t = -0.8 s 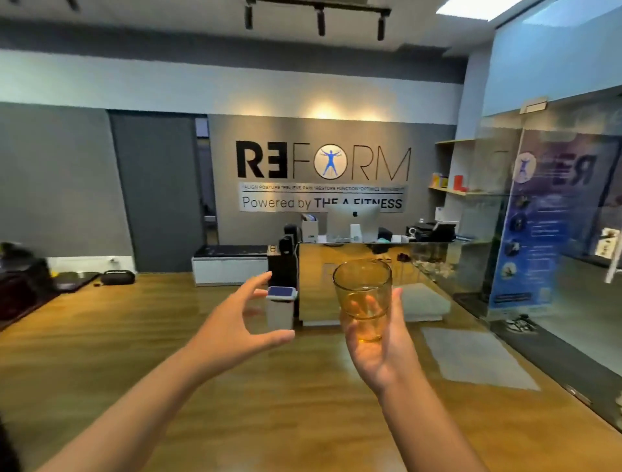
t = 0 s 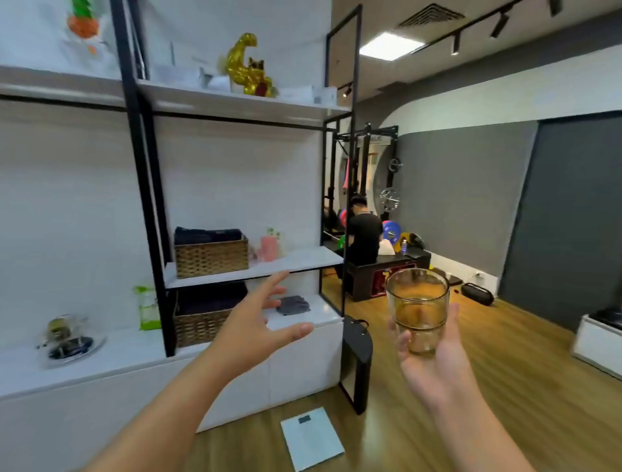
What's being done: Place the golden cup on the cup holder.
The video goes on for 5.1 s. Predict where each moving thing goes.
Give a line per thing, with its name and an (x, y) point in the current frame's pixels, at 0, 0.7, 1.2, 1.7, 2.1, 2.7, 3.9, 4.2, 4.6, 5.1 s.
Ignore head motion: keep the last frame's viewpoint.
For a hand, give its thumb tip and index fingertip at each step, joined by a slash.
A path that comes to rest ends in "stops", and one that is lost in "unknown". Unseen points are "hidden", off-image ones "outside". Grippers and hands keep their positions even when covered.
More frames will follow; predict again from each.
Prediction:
golden translucent glass cup: (418, 309) (251, 253) (191, 232) (133, 231) (95, 235) (63, 237) (58, 287) (59, 308) (58, 320) (57, 329)
left hand: (311, 326)/(290, 268) (186, 263)/(168, 241) (154, 236)/(134, 222) (105, 236)/(81, 224) (47, 241)/(28, 232) (18, 247)/(11, 239) (22, 288)/(27, 285) (33, 318)/(39, 314) (44, 326)/(49, 320) (49, 335)/(54, 325)
right hand: (447, 302)/(410, 299) (262, 244)/(243, 249) (204, 223)/(185, 231) (144, 221)/(127, 232) (104, 228)/(91, 235) (69, 232)/(59, 236) (65, 282)/(68, 280) (58, 305)/(68, 298) (58, 317)/(68, 306) (55, 328)/(61, 316)

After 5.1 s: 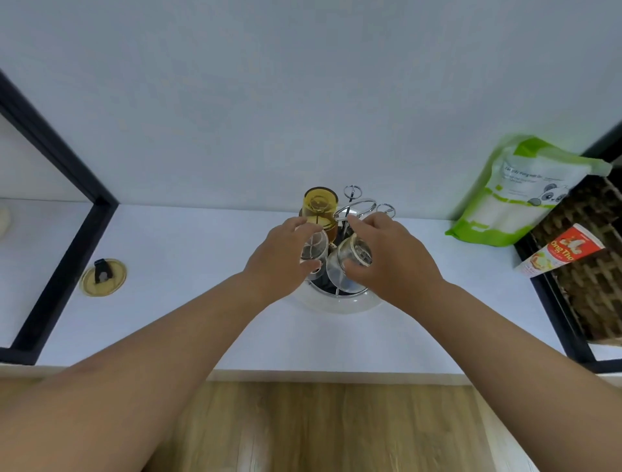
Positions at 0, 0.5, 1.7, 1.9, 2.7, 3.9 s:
golden translucent glass cup: (351, 261) (342, 268) (350, 272) (369, 267) hidden hidden
left hand: (320, 260)/(320, 225) (318, 259)/(319, 224) (333, 274)/(325, 231) (332, 274)/(319, 217) (344, 282)/(326, 226) (335, 273)/(321, 216)
right hand: (347, 257)/(349, 213) (337, 268)/(337, 227) (348, 274)/(341, 235) (366, 273)/(356, 232) (348, 305)/(352, 239) (343, 294)/(361, 223)

